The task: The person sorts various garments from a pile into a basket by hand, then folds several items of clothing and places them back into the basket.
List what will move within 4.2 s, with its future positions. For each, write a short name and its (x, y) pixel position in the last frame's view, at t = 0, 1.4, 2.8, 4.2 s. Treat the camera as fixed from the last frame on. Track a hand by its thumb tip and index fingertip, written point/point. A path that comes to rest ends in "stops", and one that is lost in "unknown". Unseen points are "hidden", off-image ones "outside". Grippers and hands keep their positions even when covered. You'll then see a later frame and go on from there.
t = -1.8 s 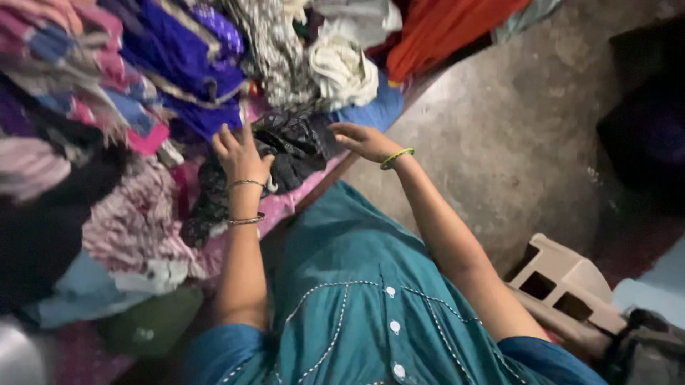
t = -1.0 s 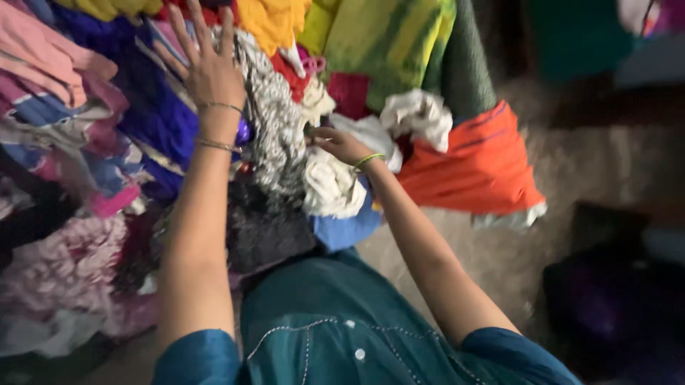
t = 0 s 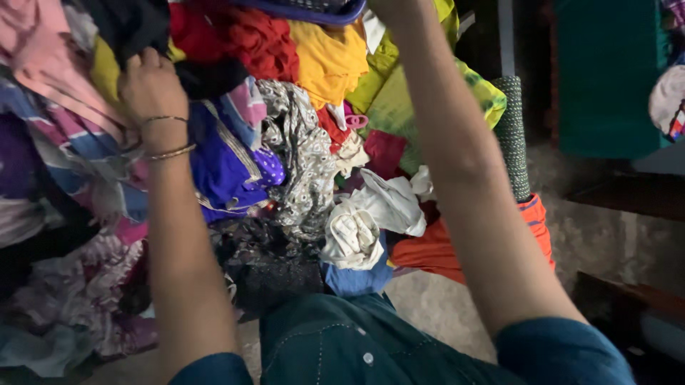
dark blue plastic laundry basket: (307, 9) (358, 274) (315, 308) (316, 338)
maroon printed T-shirt: hidden (373, 221) (373, 221) (347, 238)
small off-white cloth: hidden (298, 224) (266, 292) (175, 290)
left hand: (160, 70)/(162, 70) (284, 251)/(277, 238) (263, 285)/(264, 279) (175, 310)/(153, 310)
right hand: outside (396, 321)/(402, 302) (386, 304)/(392, 295) (362, 247)/(362, 237)

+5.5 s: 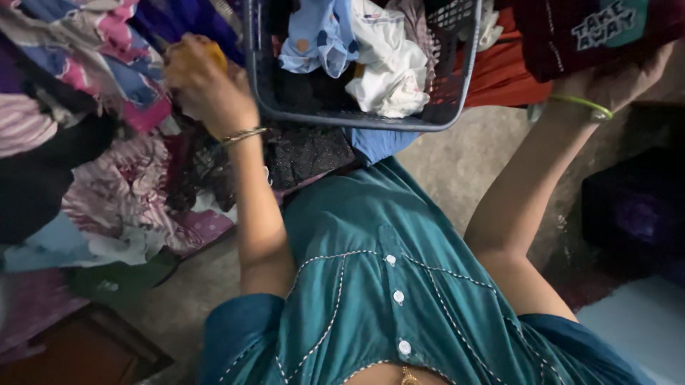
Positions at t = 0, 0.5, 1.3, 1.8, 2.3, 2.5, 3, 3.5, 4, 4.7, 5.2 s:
maroon printed T-shirt: (594, 30) (507, 124) (533, 77) (470, 89) (389, 88) (308, 111) hidden hidden hidden hidden hidden
white T-shirt with chest stripe: (377, 30) (377, 30) (377, 30) (377, 30) (377, 30) (377, 30) (368, 18) (346, 28) outside (378, 25) outside
light blue garment with hearts and dots: (319, 37) (316, 14) (141, 82) (227, 77) stops
mustard yellow folded garment: (203, 59) (250, 127) stops
left hand: (244, 68)/(191, 38) (342, 19)/(316, 8) (161, 77)/(139, 66) (413, 132)/(393, 66) (318, 62)/(320, 37) unknown
right hand: (663, 35)/(660, 5) (598, 120)/(591, 97) (620, 93)/(620, 64) (547, 81)/(530, 59) (462, 104)/(452, 91) (351, 189)/(336, 171) (363, 46)/(376, 17) (362, 30)/(367, 12) (410, 19)/outside (343, 121)/(362, 50) outside

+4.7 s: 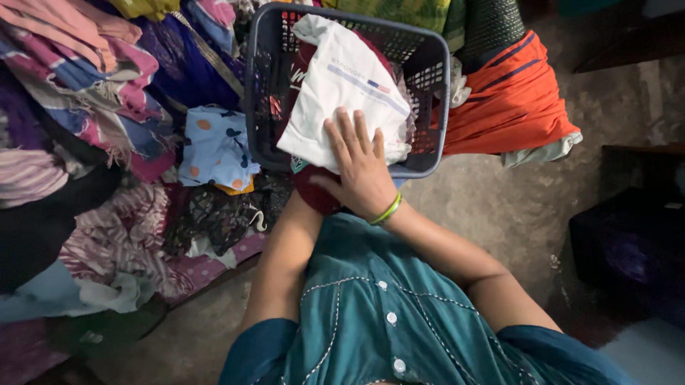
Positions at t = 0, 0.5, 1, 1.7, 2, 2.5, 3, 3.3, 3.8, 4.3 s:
maroon printed T-shirt: hidden hidden hidden (359, 108) (319, 130) (265, 160) (275, 146) stops
white T-shirt with chest stripe: (345, 98) (410, 66) (381, 71) (319, 177) (352, 187) (318, 136) (316, 110) (298, 105) (310, 109) (318, 115)
crumpled plain white garment: (398, 148) (398, 148) (398, 148) (398, 148) (398, 148) (398, 148) (398, 148) (398, 148) (372, 104) (377, 115)
right hand: (322, 178)/(333, 119) (497, 48)/(487, 54) (378, 142)/(366, 100) (361, 163)/(346, 156) (400, 173)/(391, 162) (338, 103)/(330, 100) (338, 94)/(354, 74) (315, 117)/(321, 72) (368, 131)/(379, 105) (393, 172)/(389, 157)

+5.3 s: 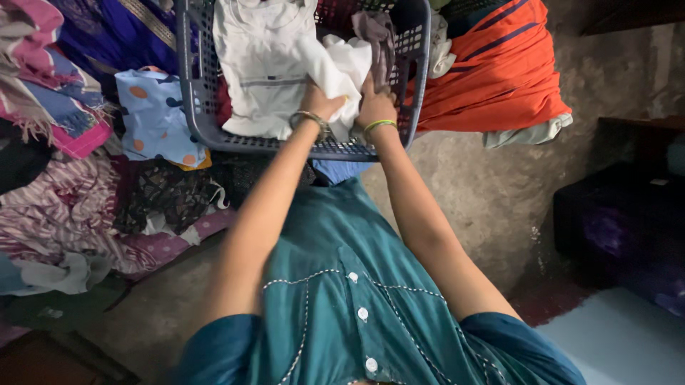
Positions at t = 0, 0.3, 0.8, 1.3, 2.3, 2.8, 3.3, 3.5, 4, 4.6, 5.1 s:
crumpled plain white garment: (339, 73) (346, 68) (177, 63) (75, 116) (113, 183) stops
dusty pink garment: (376, 45) (379, 53) (357, 80) (438, 48) (489, 89) (477, 78) (478, 79) (473, 86) (284, 110) (274, 124) (197, 154)
bright yellow garment bunched with a white cloth: (305, 45) (305, 45) (305, 45) (305, 45) (354, 68) (360, 63) (145, 52) (84, 88) (63, 101) stops
left hand: (344, 94)/(316, 68) (348, 96)/(325, 81) (195, 88)/(192, 59) (127, 105)/(59, 105) (334, 80)/(316, 74) (353, 82)/(344, 72) (136, 128)/(80, 79) (96, 149)/outside (313, 121)/(330, 109) (312, 125)/(317, 90) (251, 179)/(246, 131)
right hand: (361, 108)/(373, 74) (358, 123)/(367, 93) (370, 102)/(371, 85) (506, 69)/(515, 38) (531, 145)/(535, 125) (523, 139)/(527, 113) (526, 139)/(529, 114) (519, 145)/(520, 114) (309, 237)/(291, 225) (310, 157)/(317, 133) (278, 187)/(259, 154)

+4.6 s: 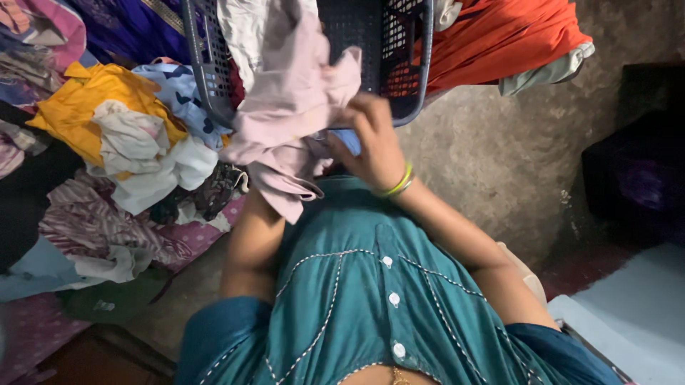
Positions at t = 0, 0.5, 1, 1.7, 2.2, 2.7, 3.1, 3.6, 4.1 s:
dusty pink garment: (291, 112) (225, 152) (326, 96) (333, 63) (329, 94) (329, 123) (328, 82) (355, 128) (328, 18)
left hand: (329, 108)/(329, 73) (277, 170)/(266, 124) (226, 134)/(217, 121) (173, 69)/(166, 66) (152, 93)/(153, 105) (141, 101)/(122, 108) (342, 128)/(336, 117) (338, 147)/(351, 119) outside
right hand: (331, 141)/(334, 115) (303, 175)/(281, 146) (409, 60)/(410, 49) (479, 97)/(480, 55) (483, 103)/(496, 71) (495, 86)/(508, 84) (368, 134)/(374, 118) (384, 162)/(396, 148) outside

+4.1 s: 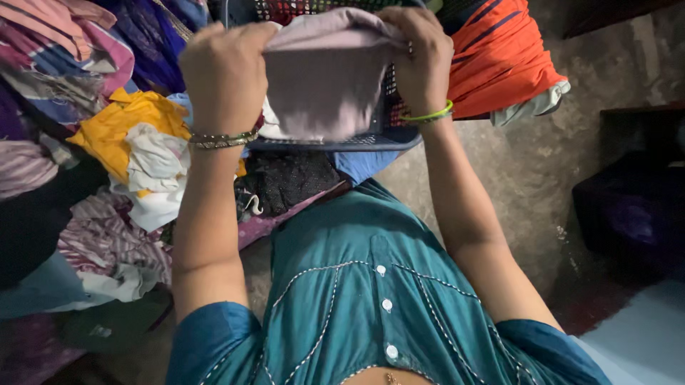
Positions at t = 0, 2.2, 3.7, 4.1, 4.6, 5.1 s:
dusty pink garment: (326, 75) hidden (307, 23) stops
black speckled garment: (294, 180) (294, 180) (288, 165) (283, 148) (348, 125) outside
right hand: (392, 48)/(384, 16) (334, 140)/(327, 134) (327, 158)/(318, 139) (315, 164)/(307, 134) (368, 118)/(366, 114) outside

